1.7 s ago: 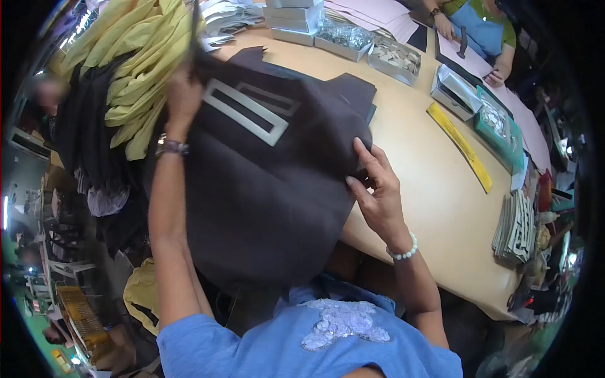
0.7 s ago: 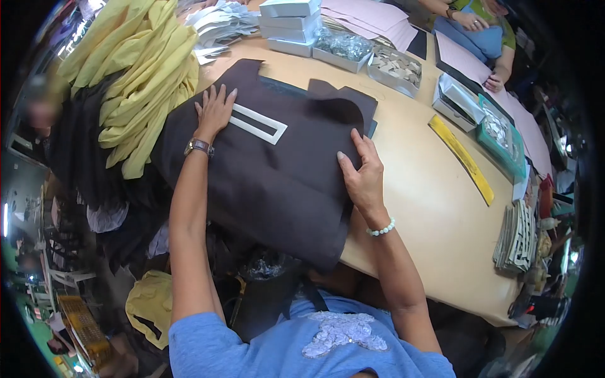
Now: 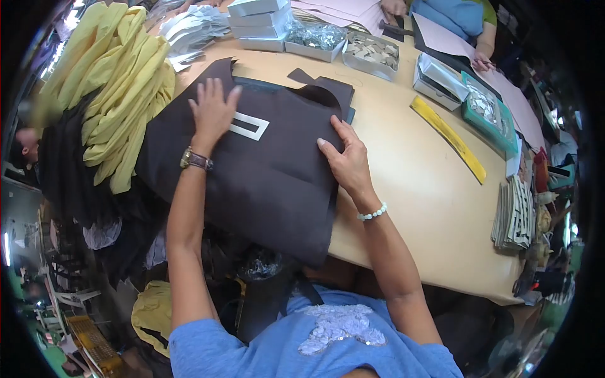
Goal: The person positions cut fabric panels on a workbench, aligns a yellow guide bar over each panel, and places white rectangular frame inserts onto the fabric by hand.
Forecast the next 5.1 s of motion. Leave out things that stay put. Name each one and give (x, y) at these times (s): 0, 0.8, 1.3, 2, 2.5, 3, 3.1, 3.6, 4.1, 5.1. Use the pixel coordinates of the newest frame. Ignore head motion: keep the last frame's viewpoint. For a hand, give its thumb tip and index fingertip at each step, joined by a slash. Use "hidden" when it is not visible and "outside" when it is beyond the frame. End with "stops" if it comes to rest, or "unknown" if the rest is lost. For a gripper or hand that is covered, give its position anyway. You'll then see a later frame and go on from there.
dark brown fabric panel with white frame: (251, 163) (258, 158) (262, 155) stops
hammer: hidden (348, 123) (407, 163) (294, 147) (289, 157) stops
dark brown fabric panel: hidden hidden hidden hidden hidden (446, 342) (446, 342) (446, 342) (449, 347) (416, 227)
right hand: (323, 142)/(335, 118) (376, 128)/(387, 106) (448, 156)/(459, 144) (347, 125)/(352, 109) (342, 82)/(353, 78) (438, 263)/(459, 250) (461, 292)/(478, 290) (470, 312)/(477, 323) (474, 338)/(472, 337) (454, 260)/(466, 248)

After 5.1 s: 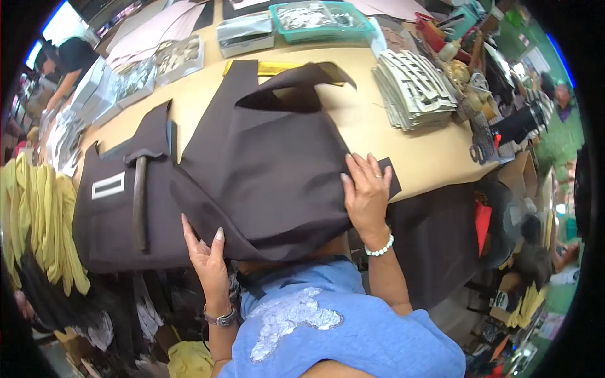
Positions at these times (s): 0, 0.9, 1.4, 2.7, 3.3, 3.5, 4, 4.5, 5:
dark brown fabric panel: (269, 175) (297, 174) (298, 183) (295, 202) (294, 171) stops
yellow guide bar: (274, 68) (274, 68) (274, 68) (296, 177) (286, 128) stops
left hand: (219, 232)/(187, 212) (277, 240)/(244, 204) (289, 219)/(263, 184) (271, 215)/(221, 181) (247, 154)/(206, 132) (235, 157)/(202, 135) (230, 161)/(223, 149) stops
right hand: (346, 177)/(351, 157) (420, 212)/(431, 201) (340, 172)/(360, 139) (352, 163)/(359, 138) (349, 112)/(363, 95) (360, 126)/(366, 113) (356, 130)/(354, 116) stops

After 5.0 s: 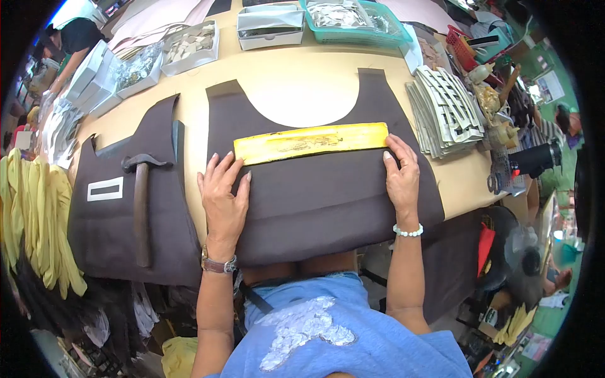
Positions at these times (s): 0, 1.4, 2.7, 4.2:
yellow guide bar: (311, 142) (306, 142) (311, 139) (328, 142)
left hand: (245, 176)/(240, 159) (245, 177)/(241, 160) outside (261, 150)/(266, 148)
right hand: (387, 154)/(388, 140) (381, 156)/(386, 139) (377, 154)/(384, 139) (466, 121)/(469, 117)

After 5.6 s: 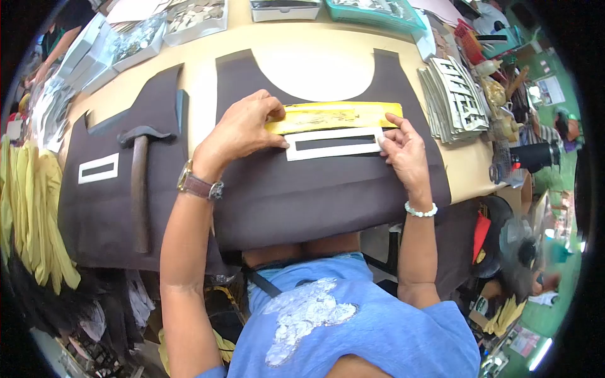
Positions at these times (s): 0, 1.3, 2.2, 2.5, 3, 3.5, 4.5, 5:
dark brown fabric panel: (326, 180) (326, 180) (326, 180) (326, 180) (326, 180) (326, 180) (270, 270) (92, 301)
yellow guide bar: (331, 115) (331, 115) (331, 115) (331, 115) (331, 115) (326, 112) (304, 46) (304, 46)
white rectangular frame insert: (335, 144) (330, 142) (333, 141) (332, 140) (332, 140) (329, 141) (274, 302) (143, 224)
left hand: (283, 143)/(277, 116) (283, 142)/(287, 131) (272, 165)/(294, 149) (268, 168)/(293, 150) (267, 169)/(293, 148) (264, 170)/(251, 138) (165, 351)/(141, 321) unknown
right hand: (382, 140)/(386, 118) (382, 151)/(379, 142) (384, 148)/(383, 124) (391, 146)/(391, 119) (387, 164)/(387, 139) (351, 120)/(346, 102) (450, 240)/(477, 140) unknown

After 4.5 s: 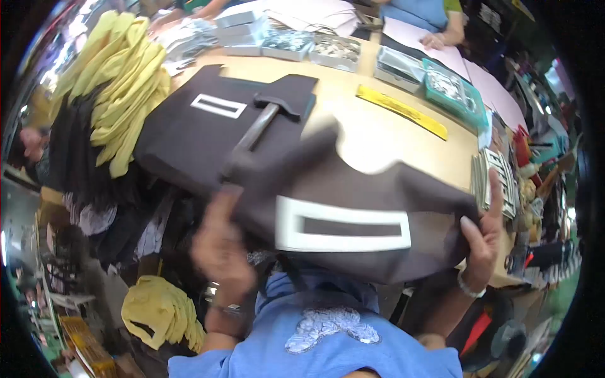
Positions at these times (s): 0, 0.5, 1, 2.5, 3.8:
dark brown fabric panel: (345, 213) (178, 162) (222, 169) (233, 141) (230, 143)
white rectangular frame insert: (343, 228) (257, 150) (215, 114) (217, 109) (218, 109)
right hand: (463, 224)/(485, 171) (195, 59)/outside (281, 154)/(282, 121) (289, 121)/(297, 98) (286, 117)/(307, 94)

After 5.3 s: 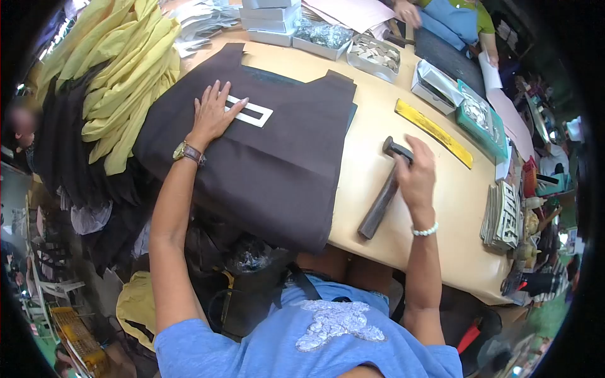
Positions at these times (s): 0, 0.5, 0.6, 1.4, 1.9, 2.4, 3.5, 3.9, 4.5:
hammer: (386, 192) (384, 191) (386, 189) (305, 142) (308, 133) stops
dark brown fabric panel: hidden hidden hidden hidden hidden (452, 326) (443, 329) (495, 309) (448, 240)
right hand: (400, 157)/(408, 137) (377, 172)/(406, 152) (382, 179)/(409, 158) (296, 123)/(313, 102) (343, 249)/(360, 217) (395, 255)/(412, 237) (465, 314)/(460, 311) (515, 327)/(512, 315) (447, 253)/(467, 243)

